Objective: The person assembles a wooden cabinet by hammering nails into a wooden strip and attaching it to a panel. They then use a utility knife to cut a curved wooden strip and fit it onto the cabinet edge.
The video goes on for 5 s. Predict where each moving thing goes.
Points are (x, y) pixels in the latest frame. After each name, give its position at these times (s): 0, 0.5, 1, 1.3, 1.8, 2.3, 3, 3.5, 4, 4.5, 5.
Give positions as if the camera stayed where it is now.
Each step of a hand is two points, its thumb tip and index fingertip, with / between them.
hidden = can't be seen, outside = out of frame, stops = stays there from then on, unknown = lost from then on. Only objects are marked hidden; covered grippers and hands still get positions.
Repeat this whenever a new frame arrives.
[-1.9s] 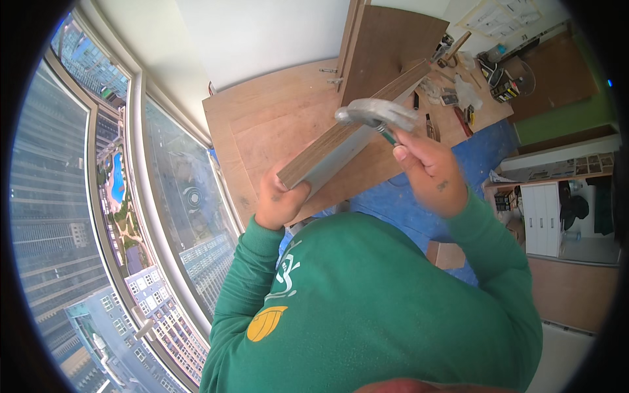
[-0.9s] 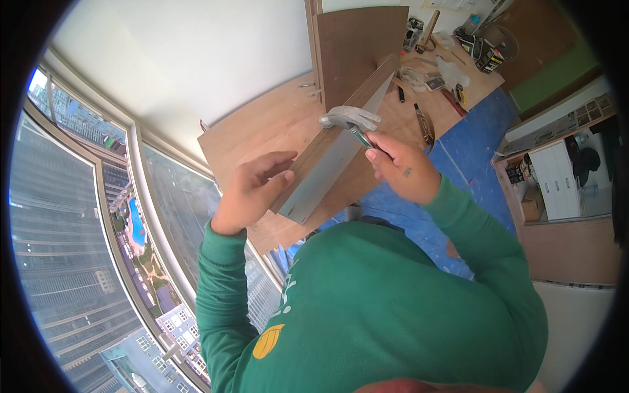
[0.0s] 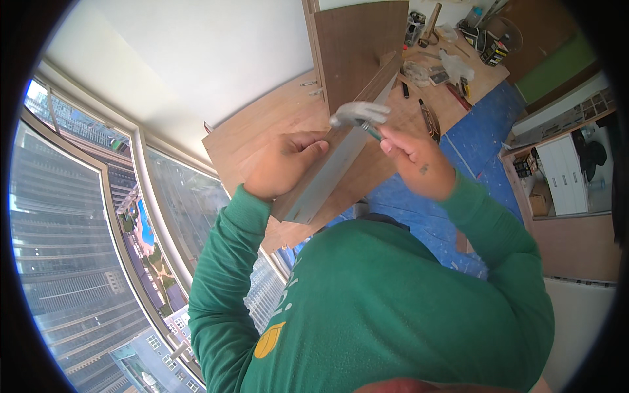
claw hammer with green handle: (370, 128) (386, 102) (388, 111) (391, 110) (401, 95) (395, 100) (410, 86) (406, 86) (420, 77) (426, 71) (431, 68)
wood-grain cabinet panel with white back: (336, 159) (338, 155) (341, 153) (343, 155) (345, 153) (346, 152) (347, 155) (343, 153) (352, 151) (353, 151) (354, 155)
long wood-grain edge banding strip: (383, 77) (388, 66) (391, 70) (392, 72) (392, 64) (395, 68) (384, 86) (374, 86) (387, 77) (395, 74) (398, 71)
left hand: (322, 144)/(328, 140) (321, 146)/(328, 142) (326, 145)/(335, 135) (343, 122)/(351, 115) (340, 122)/(349, 115) (350, 115)/(353, 107) (367, 107)/(369, 97) (367, 100)/(365, 88) (381, 97)/(378, 87) stops
right hand: (385, 140)/(376, 124) (395, 125)/(390, 113) (399, 130)/(396, 118) (405, 127)/(400, 118) (411, 112)/(406, 100) (407, 120)/(404, 109) (422, 96)/(416, 90) (416, 98)/(412, 96) (429, 90)/(424, 85) (433, 82)/(428, 82) (436, 82)/(431, 84)

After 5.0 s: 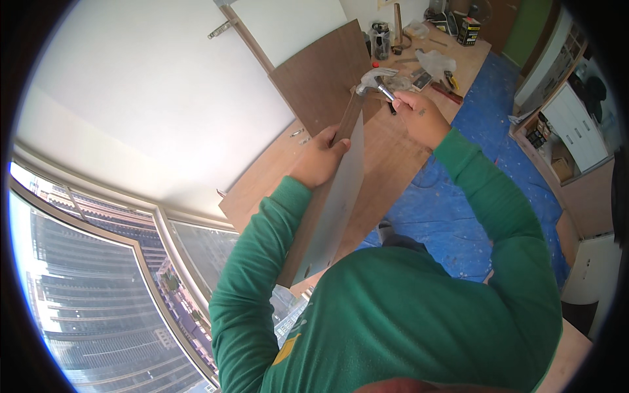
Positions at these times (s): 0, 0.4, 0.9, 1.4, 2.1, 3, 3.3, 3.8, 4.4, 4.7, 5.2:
claw hammer with green handle: (385, 90) (402, 74) (398, 50) (389, 63) (380, 67) (380, 74) (375, 74) (375, 75) (385, 48) (433, 88) (445, 111)
wood-grain cabinet panel with white back: (334, 203) (334, 192) (356, 161) (354, 166) (355, 165) (356, 169) (353, 167) (353, 167) (353, 157) (367, 148) (365, 156)
long wood-grain edge banding strip: (354, 108) (349, 100) (351, 111) (359, 92) (357, 88) (350, 125) (347, 127) (354, 97) (354, 101) (363, 78) (361, 83)
left hand: (347, 141)/(345, 128) (340, 143)/(336, 132) (341, 118)/(338, 123) (347, 121)/(342, 129) (348, 120)/(345, 128) (339, 147)/(335, 160) (337, 145)/(333, 157) (337, 144)/(333, 157) (338, 139)/(335, 157) (341, 128)/(338, 142) (329, 128)/(328, 144)
right hand: (394, 103)/(392, 106) (398, 97)/(391, 100) (388, 88)/(383, 92) (393, 94)/(386, 94) (386, 96)/(376, 94) (384, 94)/(370, 91) (380, 97)/(369, 96) (378, 105)/(367, 104) (380, 76)/(371, 80) (409, 116)/(411, 118) (437, 136)/(438, 139)

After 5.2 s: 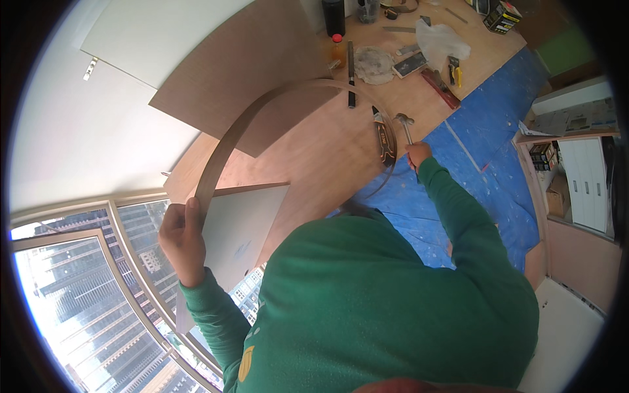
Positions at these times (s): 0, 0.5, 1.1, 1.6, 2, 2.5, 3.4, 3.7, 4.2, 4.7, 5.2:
claw hammer with green handle: (410, 142) (411, 113) stops
wood-grain cabinet panel with white back: (236, 231) (234, 231) (233, 233) (233, 229) (232, 229) (234, 230) (200, 279) (204, 283) (232, 244) (252, 250) (256, 247)
long wood-grain edge banding strip: (263, 100) (247, 111) (243, 117) (245, 116) (244, 114) (244, 115) (223, 144) (218, 159) (238, 141) (280, 161) (265, 170)
black and orange utility knife: (383, 138) (383, 138) (380, 122) (374, 135) (354, 137) (391, 121) (396, 108) (398, 124) stops
left hand: (190, 201)/(193, 217) (190, 196)/(193, 207) (196, 196)/(196, 206) (195, 196)/(196, 205) (194, 194)/(195, 204) (196, 198)/(197, 206) (204, 191)/(202, 203) (219, 193)/(201, 201) (163, 281)/(160, 280) (209, 301)/(232, 282) (241, 287)/(246, 283)
right hand: (405, 146)/(406, 151) (408, 119)/(411, 116) (374, 140)/(378, 124) (370, 140)/(369, 129) (357, 140)/(350, 133) (387, 126)/(384, 119) (392, 111)/(396, 109) (324, 152)/(326, 148) (260, 200)/(248, 171) (289, 189)/(272, 174) (331, 162)/(347, 161)

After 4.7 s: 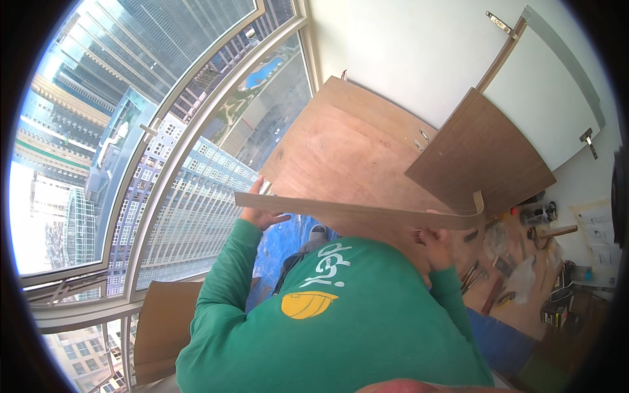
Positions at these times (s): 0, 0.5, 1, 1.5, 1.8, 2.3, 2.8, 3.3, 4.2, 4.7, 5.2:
wood-grain cabinet panel with white back: (349, 213) (353, 217) (348, 224) (355, 230) (332, 210) (357, 124) (376, 153) (361, 163) (363, 159) (383, 165) (388, 158)
long wood-grain edge banding strip: (447, 221) (452, 219) (442, 174) (445, 191) (453, 187) (442, 289) (472, 237) (458, 240) (455, 245) (465, 250) (461, 251)
left hand: (261, 176)/(282, 191) (292, 208)/(298, 212) (292, 207)/(300, 210) (299, 208)/(311, 213) (278, 175)/(288, 169) (294, 86)/(295, 71) (315, 140)/(315, 131) (303, 149)/(303, 142) (329, 70)/(335, 61) (388, 129)/(379, 103) (385, 113)/(384, 91)
right hand: (422, 232)/(426, 212) (485, 273)/(485, 280) (453, 180)/(455, 187) (423, 221)/(430, 234) (419, 202)/(423, 212) (436, 149)/(445, 145) (409, 197)/(423, 190) (396, 209)/(406, 202) (396, 207)/(404, 203) (405, 220)/(421, 215) (450, 287)/(460, 291)

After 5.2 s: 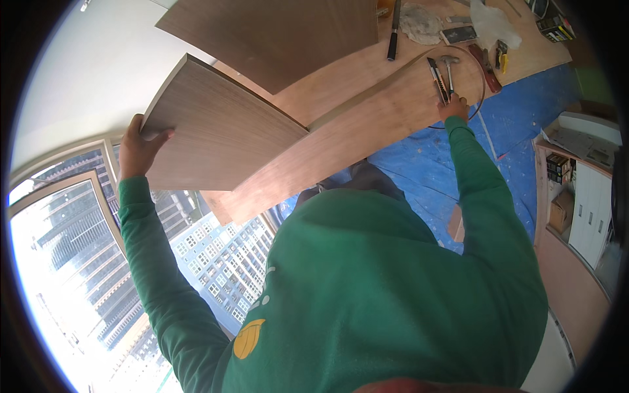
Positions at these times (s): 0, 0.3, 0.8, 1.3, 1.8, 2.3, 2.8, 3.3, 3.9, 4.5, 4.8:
wood-grain cabinet panel with white back: (221, 133) (221, 129) (217, 122) (218, 111) (220, 112) (224, 112) (219, 105) (224, 105) stops
black and orange utility knife: (438, 83) (439, 81) (437, 97) (415, 127) (376, 129) (347, 138) (350, 139) (341, 137) (335, 132) (336, 134) (332, 139)
left hand: (168, 130)/(149, 124) (167, 127)/(150, 119) (170, 113)/(154, 108) (171, 97)/(156, 90) (173, 93)/(159, 84) (172, 96)/(158, 90) (171, 90)/(153, 86) (173, 88)/(157, 77) (185, 79)/(167, 67) (192, 73)/(173, 56) (194, 76)/(173, 64)
right hand: (439, 103)/(453, 95) (439, 102)/(451, 94) (430, 118)/(437, 118) (411, 150)/(419, 148) (380, 158)/(388, 151) (358, 165)/(362, 152) (356, 162)/(362, 152) (345, 154)/(353, 153) (343, 148)/(347, 149) (342, 149)/(346, 149) (338, 152)/(340, 150)

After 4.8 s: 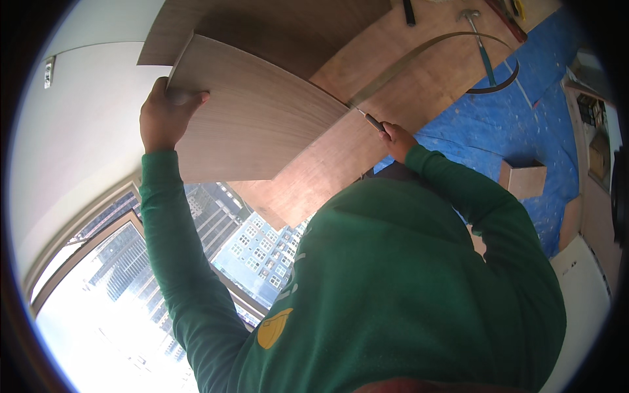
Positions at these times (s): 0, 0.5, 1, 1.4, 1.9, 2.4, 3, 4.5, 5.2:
wood-grain cabinet panel with white back: (254, 113) (263, 132) (265, 135) (259, 146) (275, 166) (289, 177) (271, 147) (277, 150) (279, 151)
long wood-grain edge banding strip: (418, 51) (417, 55) (416, 56) (417, 61) (415, 69) (414, 75) (402, 75) stops
black and orange utility knife: (374, 121) (372, 124) (380, 130) (385, 129) (381, 127) (384, 135) (382, 135) (385, 141) (382, 133)
left hand: (204, 93)/(176, 88) (218, 122)/(189, 112) (219, 123)/(190, 116) (208, 135)/(196, 92) (214, 160)/(205, 95) (222, 177)/(206, 91) (225, 107)/(199, 82) (228, 113)/(197, 85) (233, 112)/(200, 83)
right hand: (381, 132)/(382, 130) (381, 133)/(380, 125) (387, 139)/(387, 131) (391, 139)/(391, 134) (388, 135)/(387, 128) (392, 144)/(390, 136) (390, 146)/(390, 137) (393, 151)/(393, 143) (390, 143)/(390, 135)

